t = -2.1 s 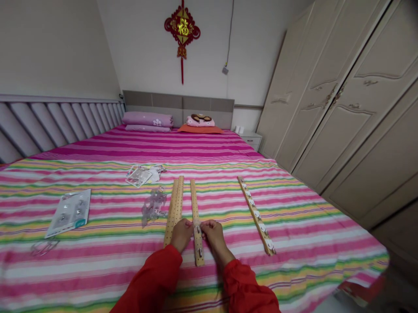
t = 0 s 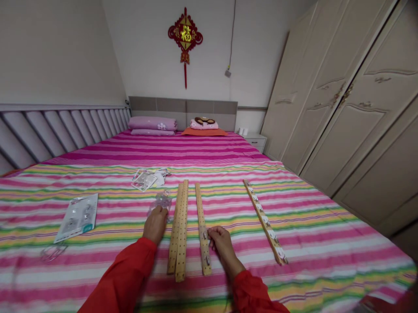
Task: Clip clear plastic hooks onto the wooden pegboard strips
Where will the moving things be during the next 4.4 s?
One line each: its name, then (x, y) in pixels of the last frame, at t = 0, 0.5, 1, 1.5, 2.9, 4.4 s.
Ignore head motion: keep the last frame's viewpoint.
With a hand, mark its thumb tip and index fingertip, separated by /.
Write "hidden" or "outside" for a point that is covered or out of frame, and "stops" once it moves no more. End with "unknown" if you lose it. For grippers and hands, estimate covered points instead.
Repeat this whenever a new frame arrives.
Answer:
clear plastic hook: hidden hidden (161, 206) (179, 229) (200, 233) (203, 237)
left hand: (166, 215)/(167, 218) (164, 215)/(165, 218) (162, 212)/(162, 213) (183, 230)/(184, 226) (195, 241)/(200, 231) (202, 242)/(200, 241)
right hand: (210, 230)/(210, 233) (209, 229)/(210, 233) (210, 229)/(211, 233) (210, 230)/(210, 232) (206, 236)/(207, 231) (209, 237)/(210, 244)

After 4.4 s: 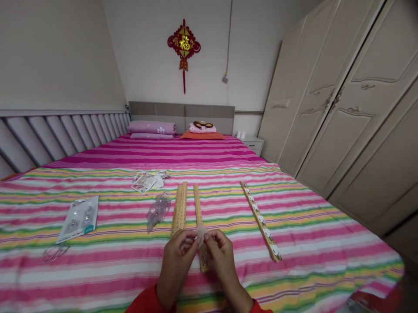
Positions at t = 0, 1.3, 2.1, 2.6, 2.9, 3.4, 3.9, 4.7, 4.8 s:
clear plastic hook: (201, 234) (199, 216) stops
clear plastic hook: hidden hidden hidden hidden hidden hidden (162, 206) (173, 210) (178, 212)
left hand: (199, 239)/(198, 238) (196, 215)/(195, 217) (196, 216)/(195, 219) (196, 217)/(194, 218) (193, 213)/(193, 217) (170, 205)/(168, 212) (162, 205)/(157, 211) (169, 216)/(167, 220) (174, 221)/(173, 223)
right hand: (206, 234)/(208, 241) (203, 212)/(204, 215) (203, 214)/(204, 216) (202, 214)/(205, 216) (205, 211)/(207, 217) (207, 214)/(208, 219) (208, 215)/(209, 218) (200, 218)/(200, 223) (196, 221)/(196, 226)

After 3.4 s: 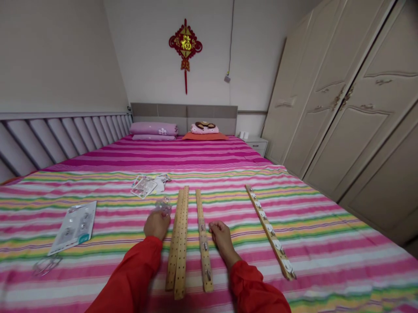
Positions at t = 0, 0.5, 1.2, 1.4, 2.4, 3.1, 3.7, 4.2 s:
clear plastic hook: hidden (161, 214) (172, 221) (177, 224) (198, 239) (205, 234) (201, 209) (201, 212)
left hand: (170, 212)/(168, 220) (162, 212)/(156, 219) (167, 228)/(165, 232) (173, 235)/(173, 236) (191, 259)/(198, 258) (195, 231)/(193, 229) (201, 207)/(197, 208) (198, 210)/(197, 210)
right hand: (210, 223)/(211, 227) (211, 223)/(212, 227) (202, 229)/(203, 235) (198, 235)/(198, 239) (204, 248)/(204, 256) (209, 236)/(210, 242) (204, 208)/(206, 211) (204, 210)/(206, 211)

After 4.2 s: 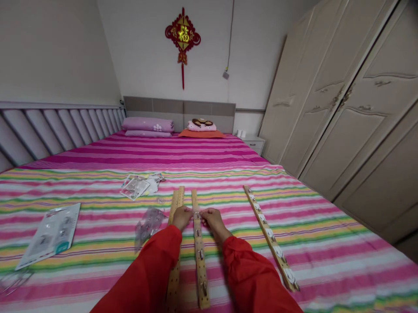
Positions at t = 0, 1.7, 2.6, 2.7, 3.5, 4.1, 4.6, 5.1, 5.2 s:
clear plastic hook: (197, 216) (197, 218) (198, 229) stops
clear plastic hook: hidden hidden hidden hidden (136, 244) (141, 234) (149, 226) (187, 235) (192, 233)
left hand: (194, 213)/(193, 214) (192, 213)/(193, 217) (157, 218)/(157, 221) (147, 222)/(146, 224) (132, 249)/(130, 252) (140, 243)/(137, 243) (154, 235)/(151, 231) (185, 243)/(181, 237) (188, 245)/(184, 239)
right hand: (200, 213)/(202, 214) (203, 213)/(202, 219) (214, 226)/(213, 230) (214, 227)/(213, 231) (212, 230)/(211, 235) (208, 231)/(209, 235) (189, 244)/(189, 244) (194, 239)/(195, 238) (196, 238)/(198, 239)

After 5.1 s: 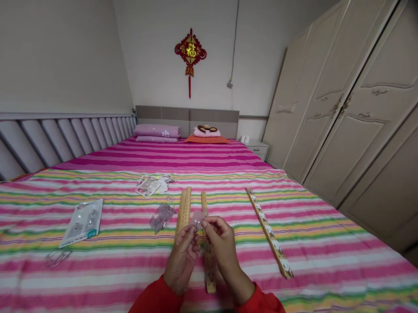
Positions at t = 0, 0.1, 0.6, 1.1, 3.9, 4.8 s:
clear plastic hook: (197, 221) (201, 220) (207, 214) (206, 200) (207, 213) (207, 213)
wooden pegboard strip: (207, 243) (207, 243) (207, 243) (207, 243) (209, 255) (209, 256)
left hand: (195, 228)/(191, 225) (198, 230)/(194, 227) (204, 210)/(204, 211) (205, 198)/(203, 199) (204, 220)/(202, 221) (155, 229)/(152, 234)
right hand: (203, 222)/(204, 223) (204, 222)/(206, 224) (212, 211)/(213, 215) (208, 199)/(210, 201) (215, 218)/(213, 221) (216, 222)/(215, 222)

